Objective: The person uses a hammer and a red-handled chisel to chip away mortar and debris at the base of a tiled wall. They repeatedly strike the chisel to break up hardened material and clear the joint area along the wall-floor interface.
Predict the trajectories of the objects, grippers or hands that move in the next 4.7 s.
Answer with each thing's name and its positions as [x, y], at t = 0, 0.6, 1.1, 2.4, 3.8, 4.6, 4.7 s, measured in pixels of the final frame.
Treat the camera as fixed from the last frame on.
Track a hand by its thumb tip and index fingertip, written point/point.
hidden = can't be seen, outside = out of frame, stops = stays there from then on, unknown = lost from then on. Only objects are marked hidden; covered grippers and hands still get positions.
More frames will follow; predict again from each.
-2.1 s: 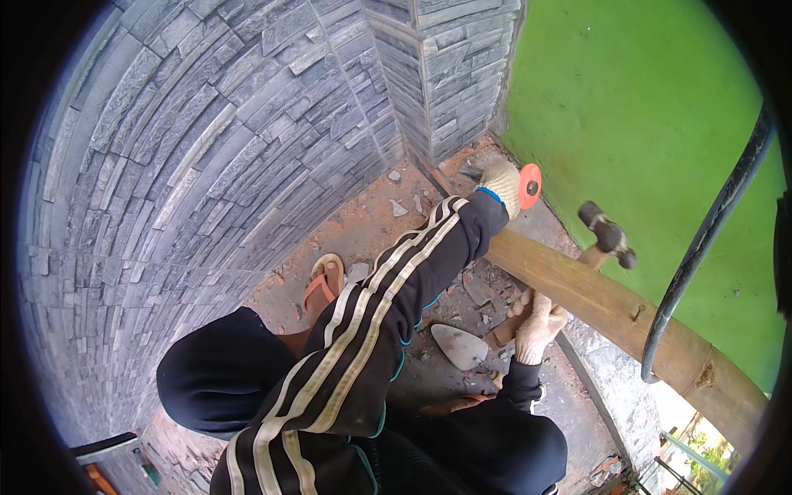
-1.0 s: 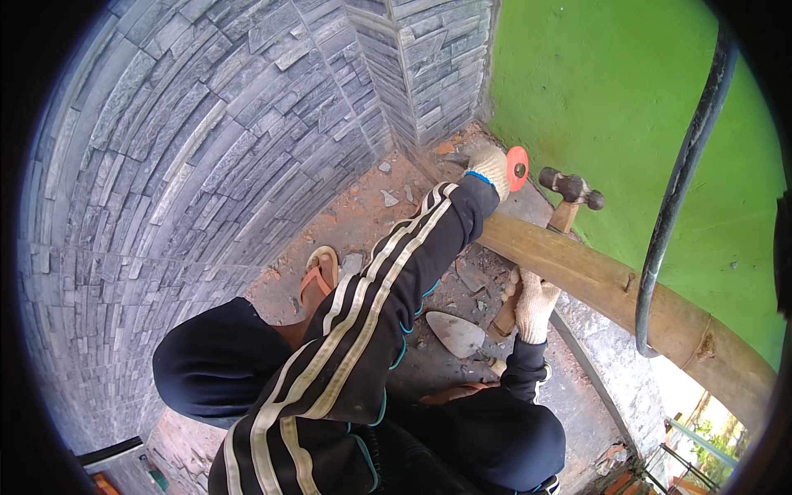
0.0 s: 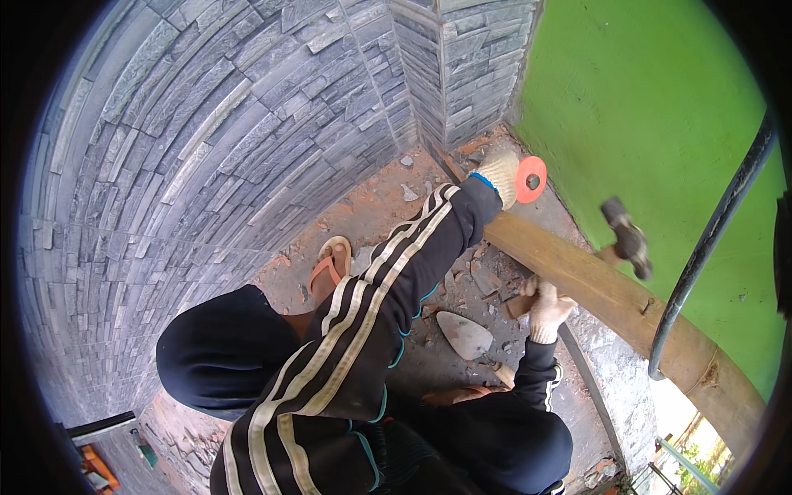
ball-peen hammer with wooden handle: [608, 255] [556, 224] [603, 259] [588, 240] [663, 289] [563, 229] [589, 235]
red-handled chisel with hand guard: [520, 176] [523, 177] [524, 181] [514, 171] [534, 164] [531, 174] [523, 169]
left hand: [508, 187]/[507, 172] [512, 186]/[513, 176] [515, 191]/[517, 181] [506, 177]/[506, 167] [528, 172]/[521, 166] [524, 182]/[525, 170] [516, 179]/[516, 168]
right hand: [546, 270]/[544, 266] [518, 265]/[520, 263] [535, 272]/[538, 260] [535, 275]/[540, 269] [584, 266]/[593, 264] [532, 276]/[524, 280] [551, 282]/[549, 279]

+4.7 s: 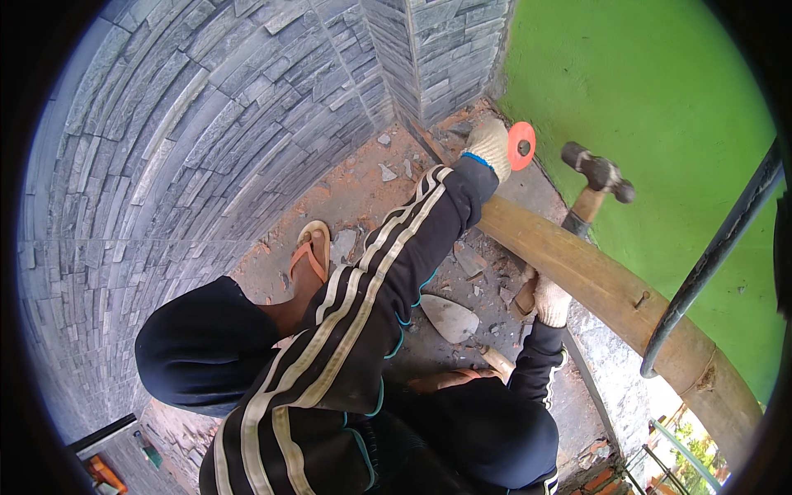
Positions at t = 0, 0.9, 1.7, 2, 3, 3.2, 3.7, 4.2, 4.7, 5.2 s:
ball-peen hammer with wooden handle: [580, 215] [623, 242] [569, 215] [659, 280] [607, 233] [635, 264] [568, 223] [535, 277] [533, 279] [541, 298]
red-handled chisel with hand guard: [511, 145] [522, 139] [499, 145] [506, 136] [504, 137] [511, 145] [501, 153] [513, 164] [492, 145] [437, 175]
left hand: [503, 155]/[503, 144] [515, 154]/[514, 139] [499, 157]/[493, 140] [498, 146]/[498, 139] [501, 149]/[495, 134] [500, 155]/[500, 142] [493, 165]/[501, 145] [507, 173]/[512, 160] [498, 142]/[499, 136] [437, 163]/[444, 155]
right hand: [540, 262]/[538, 259] [553, 251]/[555, 243] [521, 258]/[519, 256] [569, 260]/[577, 248] [559, 249]/[549, 242] [555, 252]/[554, 244] [521, 266]/[522, 267] [512, 285]/[518, 281] [510, 286]/[516, 281] [520, 304]/[526, 304]

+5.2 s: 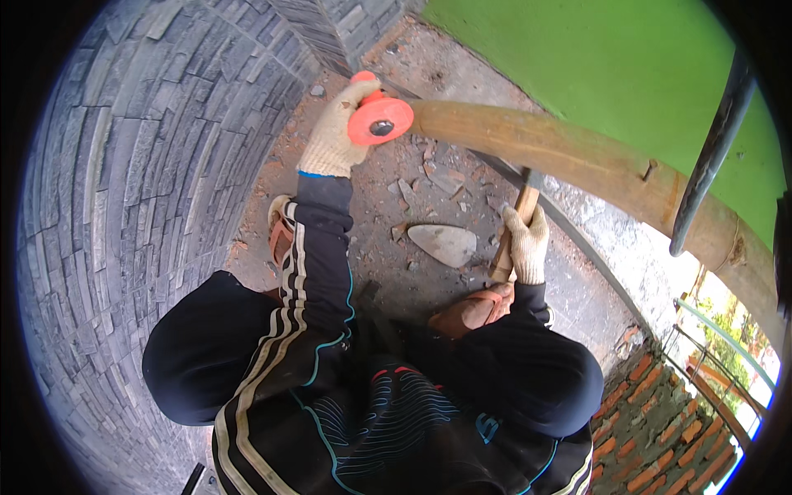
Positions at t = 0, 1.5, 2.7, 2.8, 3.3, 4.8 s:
red-handled chisel with hand guard: [372, 109] [272, 217] [300, 225] [305, 226] [308, 224] [324, 168]
steel trowel with wooden handle: [454, 250] [404, 258] [397, 82] [361, 135] [413, 98] [407, 208]
left hand: [368, 97]/[374, 87] [259, 241]/[269, 214] [292, 243]/[293, 228] [297, 243]/[299, 229] [302, 242]/[305, 227] [321, 180]/[344, 171]
right hand: [507, 210]/[514, 208] [440, 285]/[447, 267] [373, 150]/[401, 105] [337, 197]/[361, 155] [375, 163]/[400, 126] [516, 289]/[537, 266]

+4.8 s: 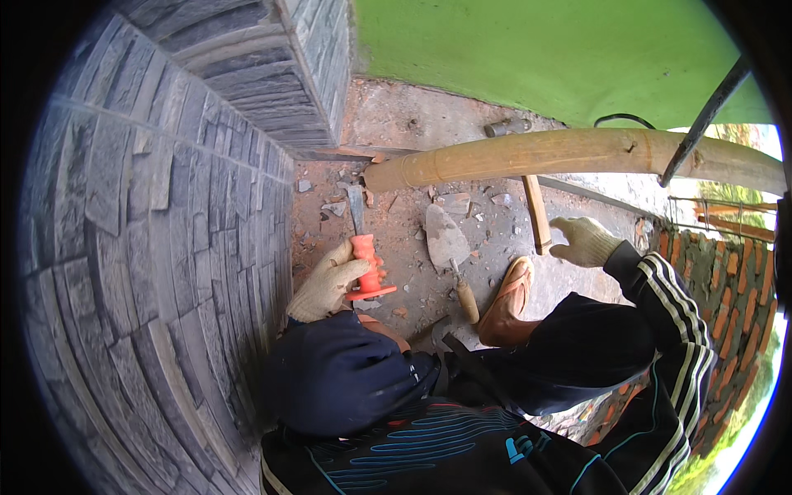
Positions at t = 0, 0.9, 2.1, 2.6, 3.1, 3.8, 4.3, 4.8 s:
ball-peen hammer with wooden handle: [532, 189] [620, 211] [543, 300] [477, 234] [562, 298] [455, 210] [455, 208] [452, 217]
red-handled chisel with hand guard: [364, 251] [407, 151] [391, 167] [408, 158] [393, 145] [394, 140] stops
left hand: [371, 262]/[379, 244] [397, 136]/[400, 130] [370, 148]/[377, 140] [379, 139]/[396, 143] [398, 139]/[397, 129] [422, 140]/[412, 130] [423, 136]/[407, 121] [399, 130]/[397, 121]
right hand: [557, 257]/[559, 232] [605, 246]/[603, 228] [472, 277]/[477, 276] [459, 263]/[464, 256] [475, 264]/[479, 266] [455, 248]/[458, 247] [446, 239]/[454, 241] [457, 232]/[463, 235]

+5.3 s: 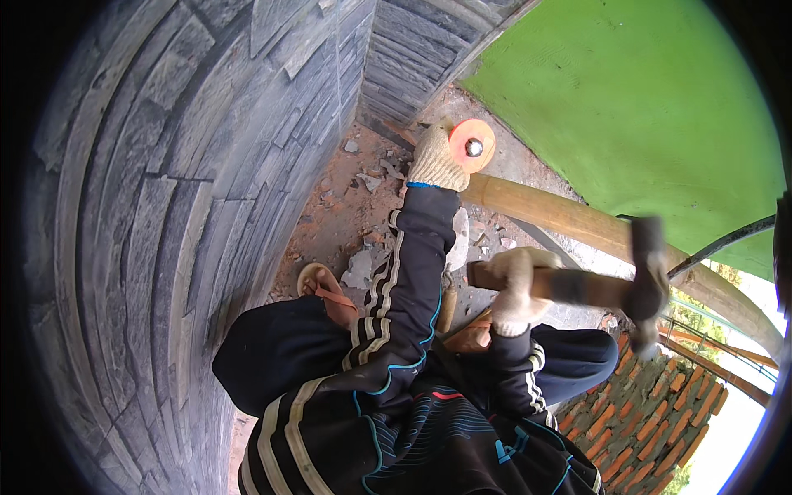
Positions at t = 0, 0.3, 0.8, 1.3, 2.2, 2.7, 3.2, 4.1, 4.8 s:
ball-peen hammer with wooden handle: [579, 287] [550, 236] [497, 238] [512, 247] [530, 264] [500, 220] [543, 262] [612, 302] [497, 216]
red-handled chisel with hand guard: [462, 144] [460, 141] [455, 158] [456, 143] [457, 140] [443, 140] [444, 150] [448, 139] [448, 132]
left hand: [469, 140]/[466, 133] [465, 139]/[464, 130] [452, 136]/[459, 141] [467, 150]/[466, 132] [484, 149]/[467, 126] [480, 149]/[471, 126] [467, 156]/[457, 136] [479, 150]/[462, 128] [479, 147]/[469, 132]
right hand: [516, 254]/[514, 263] [503, 253]/[505, 260] [474, 261]/[478, 267] [479, 270]/[482, 276] [492, 276]/[491, 279] [474, 251]/[478, 261] [500, 268]/[500, 270] [542, 277]/[538, 277] [481, 251]/[484, 258]

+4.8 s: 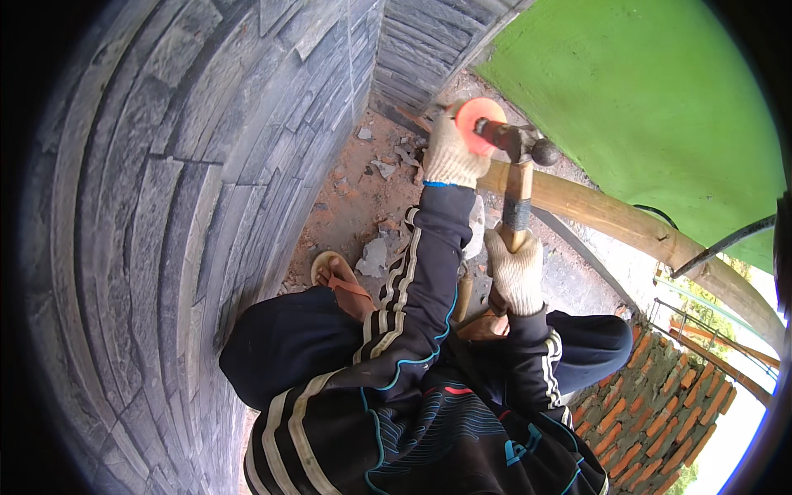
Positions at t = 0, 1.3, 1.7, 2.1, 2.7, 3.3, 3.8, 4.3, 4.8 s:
ball-peen hammer with wooden handle: [516, 208] [528, 188] [674, 251] [639, 209] [650, 196] [695, 243] [613, 186] [574, 175] [551, 178]
red-handled chisel with hand guard: [465, 123] [465, 101] [469, 103] [482, 103] [477, 98] [468, 98] [472, 94] [469, 95] [467, 97]
left hand: [497, 137]/[487, 123] [502, 114]/[489, 100] [500, 106]/[486, 94] [498, 107]/[484, 91] [471, 89]/[473, 83] [478, 97]/[471, 85] [479, 91]/[474, 83] [454, 79]/[463, 71] [459, 81]/[461, 78]
right hand: [499, 243]/[502, 250] [505, 221]/[509, 233] [591, 221]/[583, 235] [582, 226]/[580, 232] [597, 212]/[589, 208] [647, 240]/[633, 213] [580, 222]/[572, 212] [555, 207]/[550, 207] [531, 215]/[528, 215]

